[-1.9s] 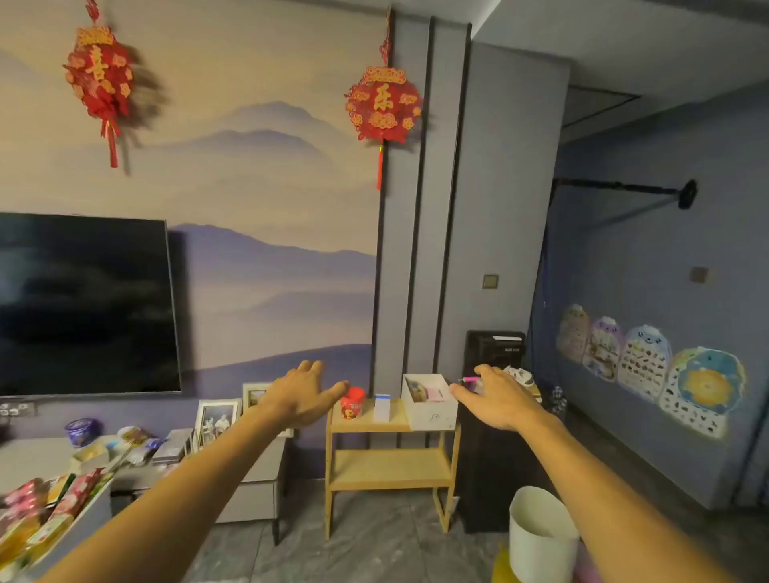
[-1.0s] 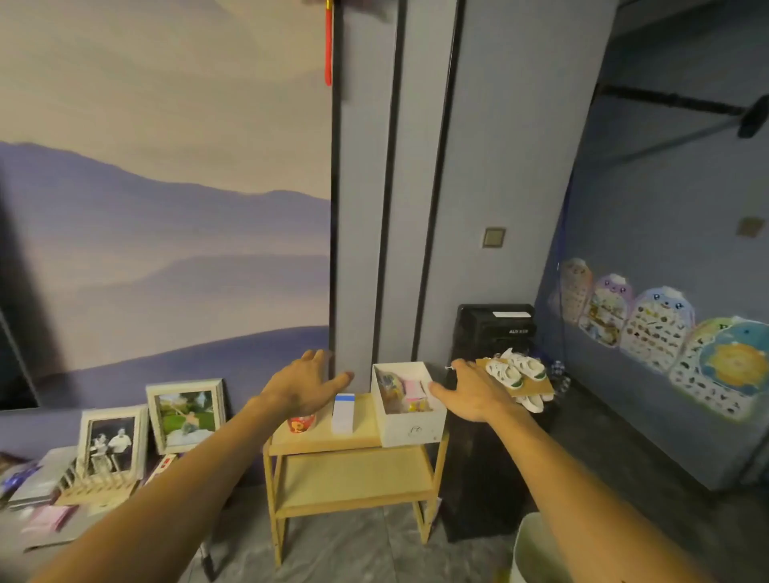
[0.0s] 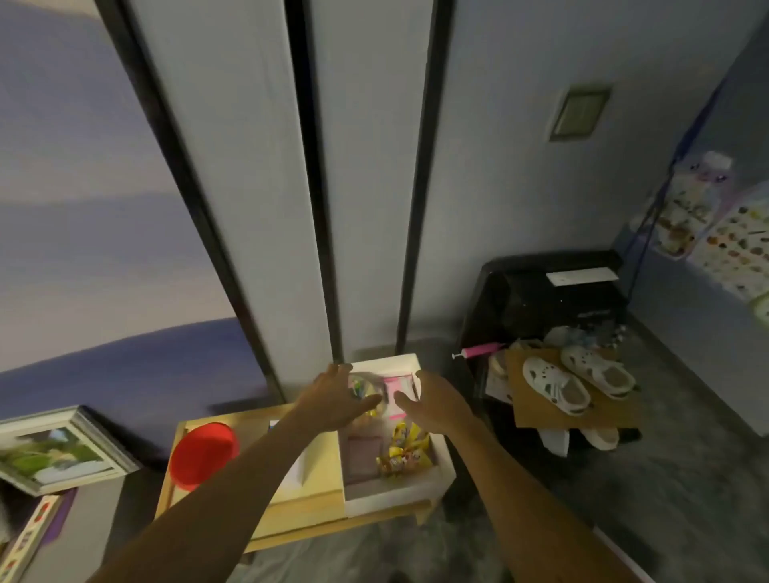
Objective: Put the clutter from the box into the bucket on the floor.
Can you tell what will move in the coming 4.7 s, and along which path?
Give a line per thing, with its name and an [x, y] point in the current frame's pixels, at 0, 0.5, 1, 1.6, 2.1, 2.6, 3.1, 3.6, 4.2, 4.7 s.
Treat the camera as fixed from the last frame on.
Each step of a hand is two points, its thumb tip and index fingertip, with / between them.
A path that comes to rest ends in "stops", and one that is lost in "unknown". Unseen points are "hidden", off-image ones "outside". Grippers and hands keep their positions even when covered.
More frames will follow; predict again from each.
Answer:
clear crinkled snack wrapper: [365, 388] [373, 407] [374, 395] [469, 390] outside outside outside stops
pink plastic packet: [399, 391] [395, 388] [395, 378] [512, 406] outside outside outside outside stops
left hand: [383, 396]/[353, 374] [378, 423]/[375, 383] [374, 400]/[372, 376] [468, 410]/[477, 374] outside outside outside outside/[761, 515] [566, 408]/[527, 350] [379, 399]/[353, 366]
right hand: [394, 386]/[416, 370] [380, 399]/[401, 382] [384, 384]/[404, 368] [506, 411]/[524, 402] outside outside outside outside [619, 417]/[661, 374] [407, 411]/[427, 375]

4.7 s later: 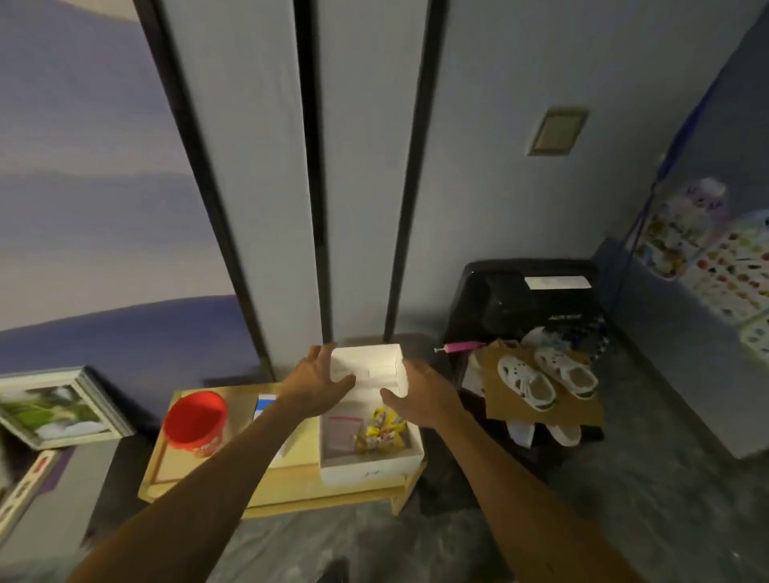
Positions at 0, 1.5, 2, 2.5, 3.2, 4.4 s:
pink zip bag: [342, 434] [338, 345] [395, 316] [597, 486] outside hidden
bunch of yellow wrappers: [383, 430] [372, 371] [447, 346] [653, 540] outside outside
left hand: [356, 375]/[336, 345] [355, 349]/[344, 336] [407, 336]/[403, 303] [612, 514]/[599, 453] outside outside/[750, 463]
right hand: [380, 386]/[403, 358] [360, 381]/[370, 357] [432, 357]/[456, 323] [612, 545]/[643, 520] outside outside

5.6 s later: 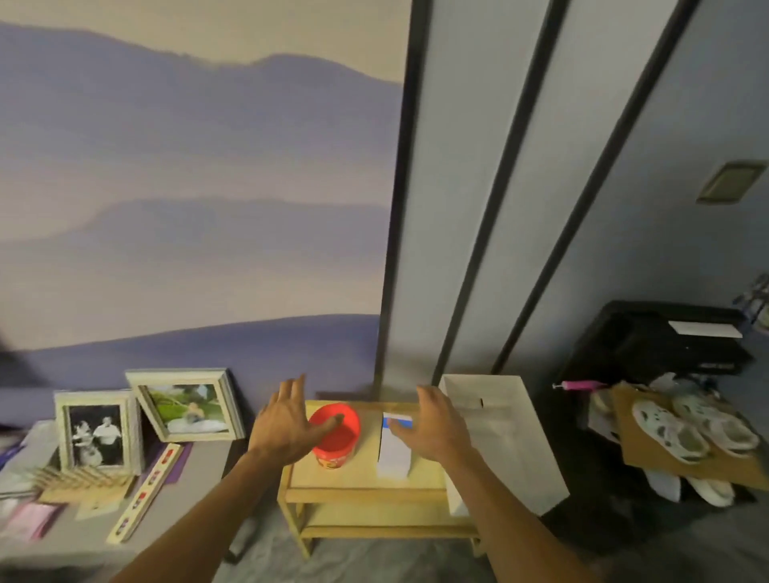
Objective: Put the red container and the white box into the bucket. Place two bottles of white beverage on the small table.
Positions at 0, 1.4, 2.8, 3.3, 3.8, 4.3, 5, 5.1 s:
red lidded container: [335, 434] [395, 351] outside outside outside outside hidden hidden
small white box with blue stripe: [395, 445] [453, 366] outside outside outside hidden hidden hidden
left hand: [347, 413]/[304, 372] [413, 383]/[385, 327] outside outside outside outside [347, 573]/[259, 465] outside/[80, 547]
right hand: [389, 415]/[420, 385] [427, 378]/[464, 339] outside outside outside outside [484, 531]/[519, 423] [364, 565]/[414, 432]

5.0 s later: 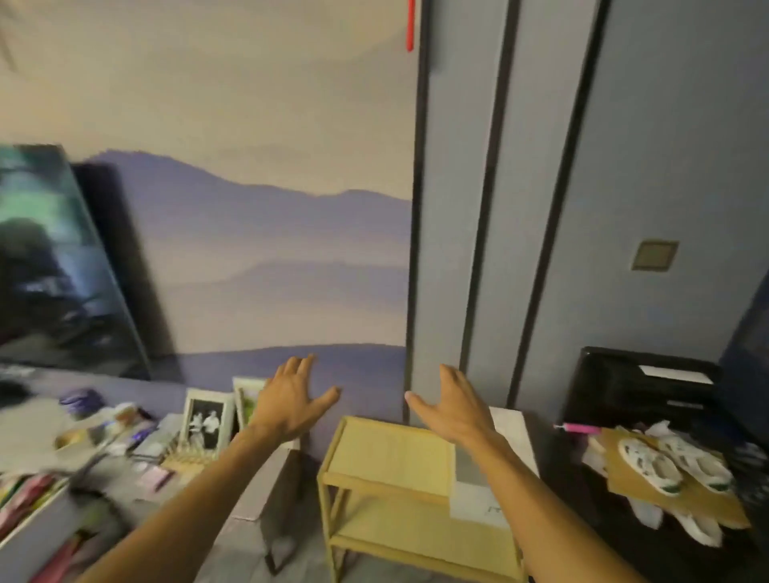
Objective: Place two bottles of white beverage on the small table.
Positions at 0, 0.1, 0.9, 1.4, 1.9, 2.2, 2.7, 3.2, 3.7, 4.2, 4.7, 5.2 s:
small white beverage bottle: hidden hidden outside outside outside outside outside outside outside [206, 388] [331, 404] [360, 404]
small white beverage bottle: hidden hidden outside outside outside outside outside outside [57, 349] [255, 391] [363, 412] [386, 412]
left hand: [341, 384]/[313, 356] [273, 389]/[244, 367] outside outside outside outside outside outside [1, 345]/[6, 340] [208, 373]/[212, 367] [334, 393]/[335, 387] [365, 396]/[363, 391]
right hand: [407, 389]/[443, 360] [349, 389]/[386, 356] outside outside outside outside outside outside [42, 345]/[62, 338] [244, 386]/[257, 379] [355, 403]/[365, 402] [378, 403]/[387, 404]

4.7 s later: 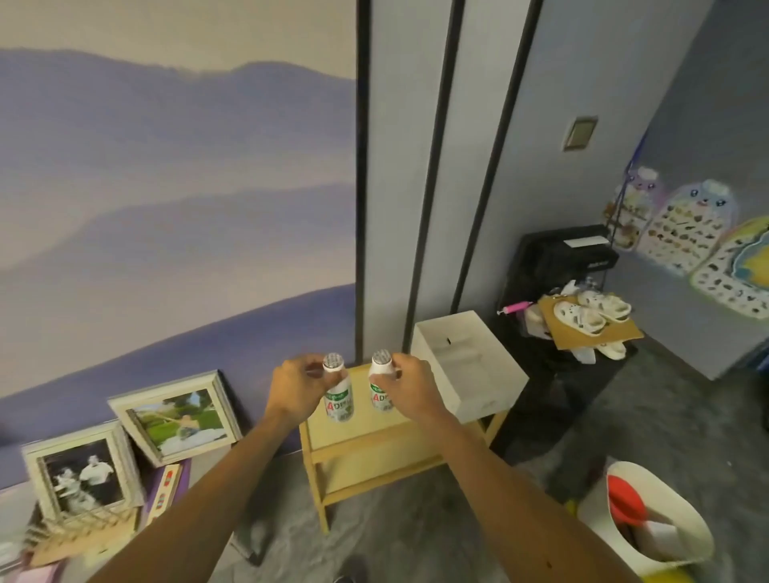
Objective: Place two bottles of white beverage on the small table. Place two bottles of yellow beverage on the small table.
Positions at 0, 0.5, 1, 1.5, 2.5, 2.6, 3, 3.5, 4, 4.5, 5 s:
small white beverage bottle: [336, 387] [330, 363] [334, 368] stops
small white beverage bottle: [382, 380] [363, 359] [351, 366] stops
left hand: [341, 373]/[335, 365] [336, 354]/[329, 349] [338, 365]/[333, 359] [344, 361]/[327, 350] [188, 308]/[122, 288] [111, 350]/[22, 332] outside unknown
right hand: [375, 375]/[382, 368] [354, 356]/[362, 352] [346, 367]/[351, 360] [344, 365]/[353, 345] [260, 290]/[287, 250] [196, 318]/[229, 265] outside outside outside outside outside

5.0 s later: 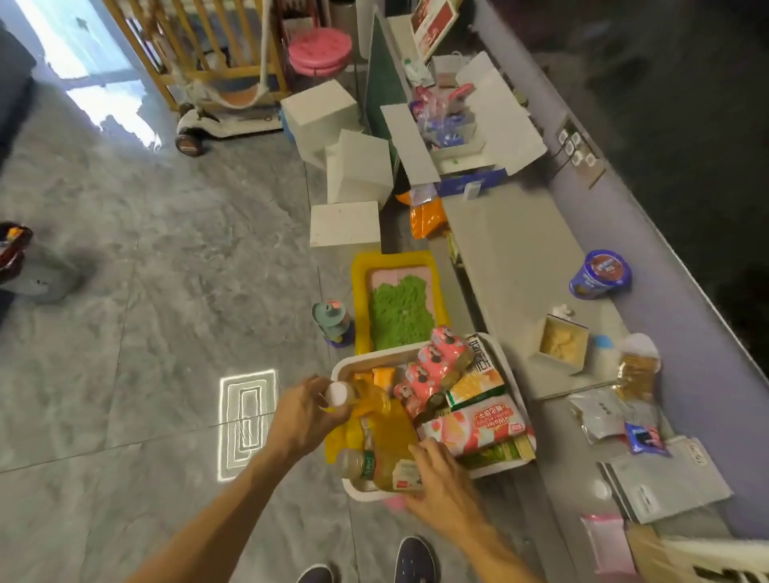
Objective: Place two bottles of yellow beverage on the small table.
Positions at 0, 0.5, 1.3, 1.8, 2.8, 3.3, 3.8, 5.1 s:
yellow beverage bottle: [357, 398] [428, 428] hidden hidden hidden hidden hidden hidden
yellow beverage bottle: [387, 469] [556, 491] hidden hidden hidden hidden hidden hidden
left hand: [354, 404]/[339, 398] [441, 435]/[430, 390] unknown
right hand: [395, 494]/[405, 442] [496, 543]/[555, 506] unknown

